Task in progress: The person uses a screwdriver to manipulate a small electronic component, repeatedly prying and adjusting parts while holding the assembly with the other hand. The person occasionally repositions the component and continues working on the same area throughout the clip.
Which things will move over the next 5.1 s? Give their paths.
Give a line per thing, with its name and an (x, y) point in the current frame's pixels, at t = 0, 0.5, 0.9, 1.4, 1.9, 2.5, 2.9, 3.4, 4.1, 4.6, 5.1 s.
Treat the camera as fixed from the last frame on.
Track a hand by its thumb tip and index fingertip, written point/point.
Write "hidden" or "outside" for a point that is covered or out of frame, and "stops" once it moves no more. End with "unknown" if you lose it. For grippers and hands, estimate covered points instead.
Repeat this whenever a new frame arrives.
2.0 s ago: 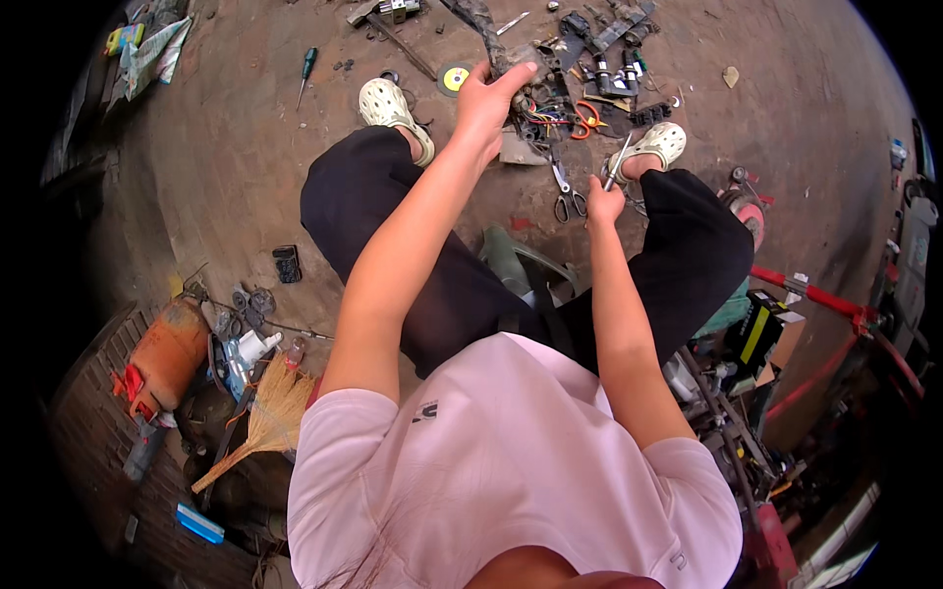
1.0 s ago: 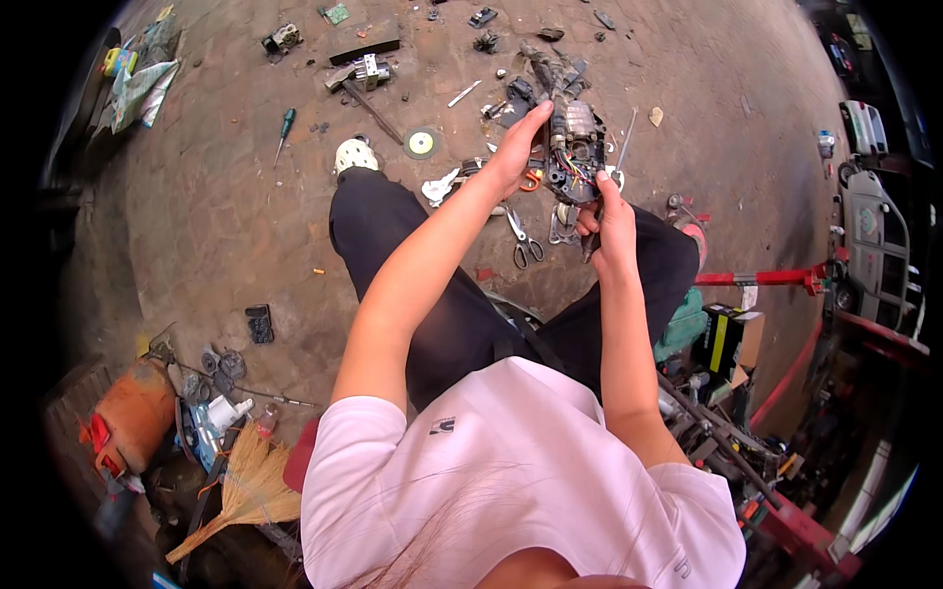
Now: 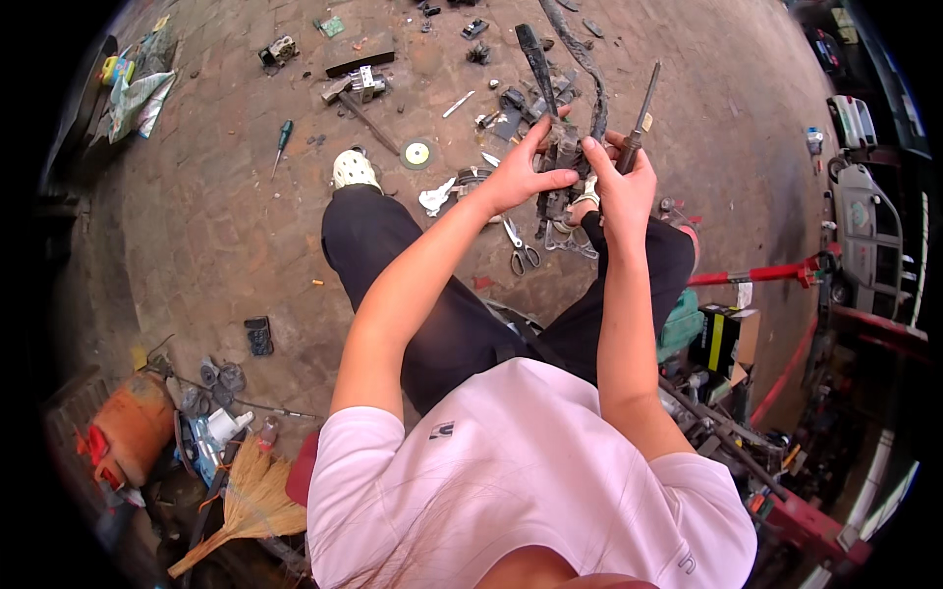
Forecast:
black switch assembly with lever and cable: (566, 156) (572, 151) (559, 157) (546, 167) (548, 190) (551, 204) (579, 190) (587, 180) (539, 154) (490, 151) (510, 160)
long screwdriver with dark brown handle: (638, 130) (643, 155) (629, 141) (606, 137) (591, 150) (607, 157) (672, 180) (680, 185) (633, 157) (614, 181) (618, 186)
left hand: (578, 177)/(564, 108) (580, 185)/(554, 105) (568, 188)/(560, 110) (530, 136)/(528, 132) (549, 159)/(549, 172) (554, 176)/(561, 191) (571, 172)/(580, 172) (581, 181)/(586, 159) (542, 145)/(530, 132) (497, 150)/(482, 147) (503, 160)/(497, 140)
right hand: (588, 140)/(601, 140) (611, 146)/(614, 156) (606, 138)/(595, 145) (585, 148)/(588, 159) (574, 167)/(587, 175) (594, 168)/(591, 176) (647, 157)/(634, 167) (659, 168)/(644, 183) (612, 140)/(603, 153) (628, 209)/(620, 186) (650, 211)/(644, 186)

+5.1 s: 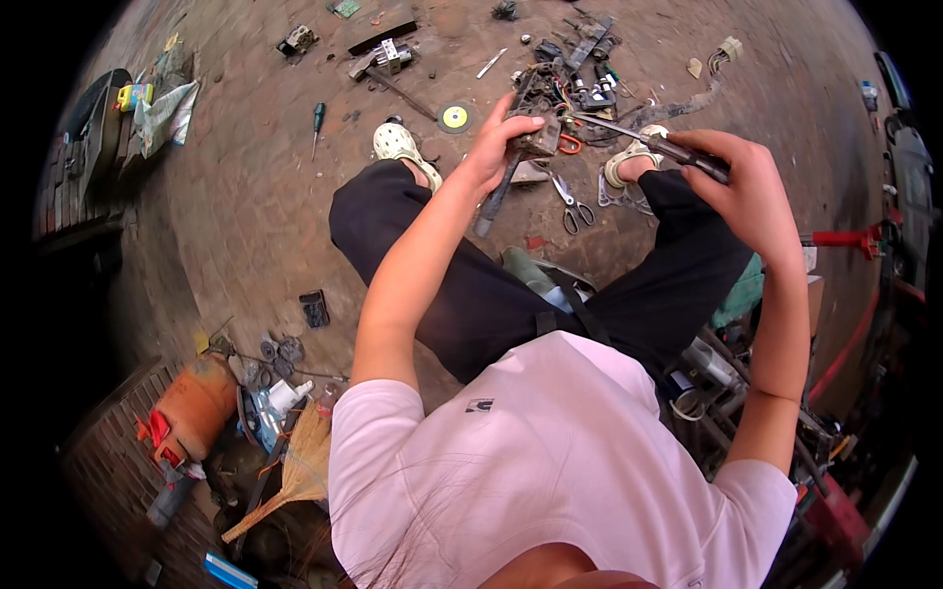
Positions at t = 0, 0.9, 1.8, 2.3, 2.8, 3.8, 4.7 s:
black switch assembly with lever and cable: (541, 118) (537, 116) (531, 109) (516, 94) (517, 83) (504, 70) (507, 66)
long screwdriver with dark brown handle: (651, 141) (644, 136) (629, 112) (627, 95) (631, 94) (624, 62) (606, 37)
left hand: (531, 119)/(526, 98) (534, 119)/(530, 89) (530, 117)/(515, 87) (523, 108)/(502, 71) (528, 102)/(501, 66) (516, 86)/(492, 58) (513, 81)/(493, 54)
right hand: (689, 170)/(682, 140) (690, 161)/(670, 130) (678, 126)/(650, 98) (667, 103)/(666, 101) (672, 122)/(669, 113) (669, 57)/(666, 68) (632, 3)/(655, 16)

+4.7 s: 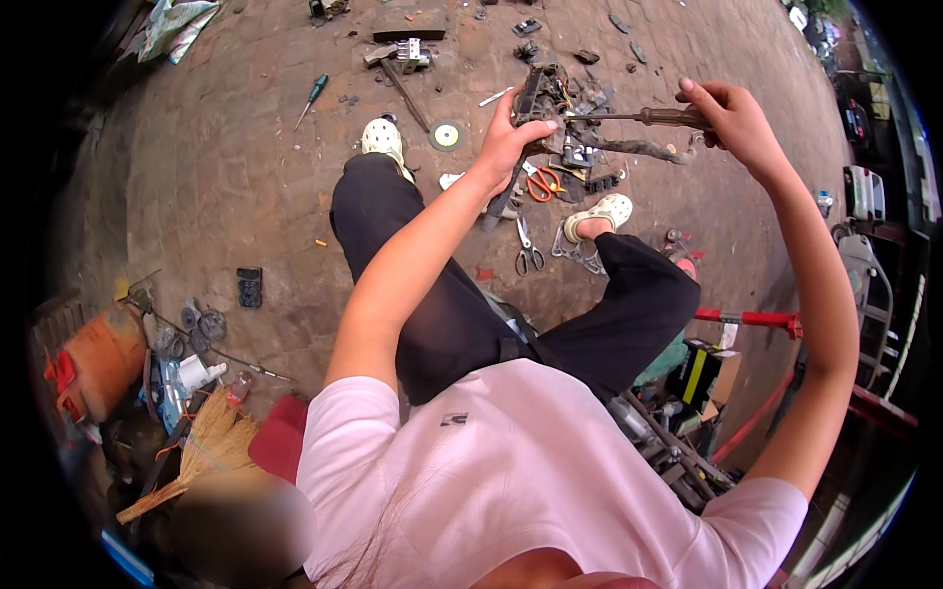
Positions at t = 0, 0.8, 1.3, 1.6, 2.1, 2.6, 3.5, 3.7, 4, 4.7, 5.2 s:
black switch assembly with lever and cable: (544, 107) (540, 112) (539, 116) (536, 114) (528, 111) (535, 116) (535, 99) (547, 104) (537, 102) (514, 66) (542, 79)
long screwdriver with dark brown handle: (645, 116) (613, 98) (606, 88) (624, 94) (622, 94) (625, 87) (644, 87) (651, 93) (643, 91) (632, 64) (648, 74)
left hand: (548, 122)/(534, 92) (550, 120)/(533, 99) (550, 127)/(530, 107) (544, 124)/(527, 106) (539, 121)/(519, 105) (551, 132)/(525, 105) (549, 118)/(525, 86) (557, 121)/(537, 91) (548, 121)/(526, 90) (534, 85)/(499, 60) (560, 102)/(521, 67)
right hand: (680, 99)/(689, 113) (631, 80)/(661, 74) (691, 7)/(672, 39) (718, 50)/(687, 56) (719, 51)/(687, 59) (702, 26)/(673, 48) (719, 41)/(703, 39) (752, 40)/(733, 47) (716, 55)/(707, 54) (700, 42)/(684, 69) (701, 68)/(692, 51)

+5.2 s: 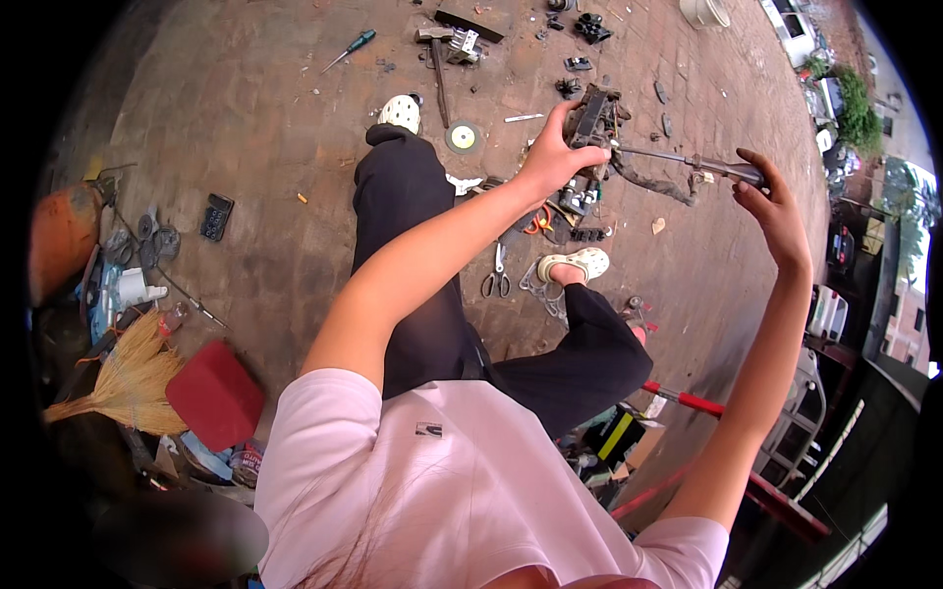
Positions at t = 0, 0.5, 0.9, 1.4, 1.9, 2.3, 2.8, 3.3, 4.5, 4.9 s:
long screwdriver with dark brown handle: (693, 162) (683, 156) (695, 168) (693, 170) (676, 191) (665, 140) (633, 129) (622, 129) (619, 126) (616, 121)
right hand: (743, 177)/(739, 157) (738, 170)/(737, 162) (787, 154)/(770, 147) (747, 170)/(738, 179) (702, 218)/(706, 202) (640, 167)/(638, 169) (613, 154)/(611, 154) (613, 159)/(615, 159) stops

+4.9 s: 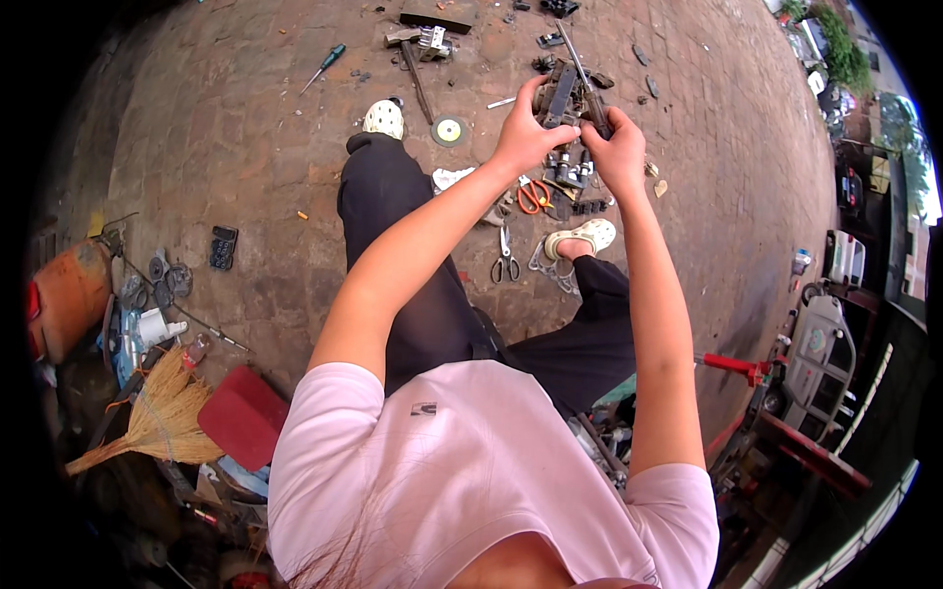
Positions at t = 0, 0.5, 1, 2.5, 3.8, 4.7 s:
black switch assembly with lever and cable: (566, 100) (566, 104) (565, 107) (478, 120) (583, 126) (585, 118)
long screwdriver with dark brown handle: (588, 88) (591, 94) (586, 99) (570, 220) (649, 200) (655, 201)
left hand: (577, 132)/(546, 80) (577, 137)/(547, 83) (575, 137)/(548, 87) (500, 126)/(467, 114) (583, 152)/(573, 105) (588, 152)/(577, 98)
right hand: (586, 127)/(593, 120) (585, 129)/(597, 132) (584, 133)/(594, 129) (555, 219)/(553, 222) (670, 236)/(677, 218) (679, 236)/(683, 220)

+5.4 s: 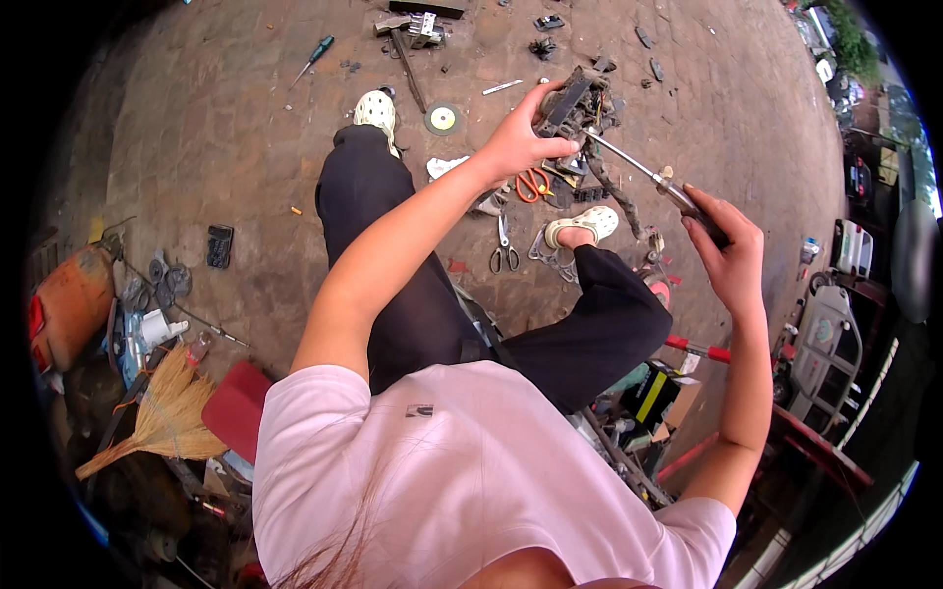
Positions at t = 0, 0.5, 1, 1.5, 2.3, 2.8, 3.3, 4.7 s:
black switch assembly with lever and cable: (575, 112) (571, 99) (567, 92) (567, 86) (556, 75) stops
long screwdriver with dark brown handle: (660, 181) (660, 156) (669, 140) (662, 109) (670, 131) (664, 126) (664, 128) (648, 110)
left hand: (577, 149)/(566, 88) (576, 135)/(556, 76) (571, 128)/(551, 71) (577, 125)/(552, 60) (573, 114)/(547, 57) (569, 115)/(542, 53) (561, 112)/(542, 56) (564, 113)/(535, 59)
right hand: (693, 219)/(690, 189) (694, 174)/(711, 186) (693, 151)/(712, 163) (730, 130)/(713, 122) (737, 158)/(721, 147) (723, 167)/(717, 140) (722, 175)/(716, 144) (723, 129)/(725, 103)

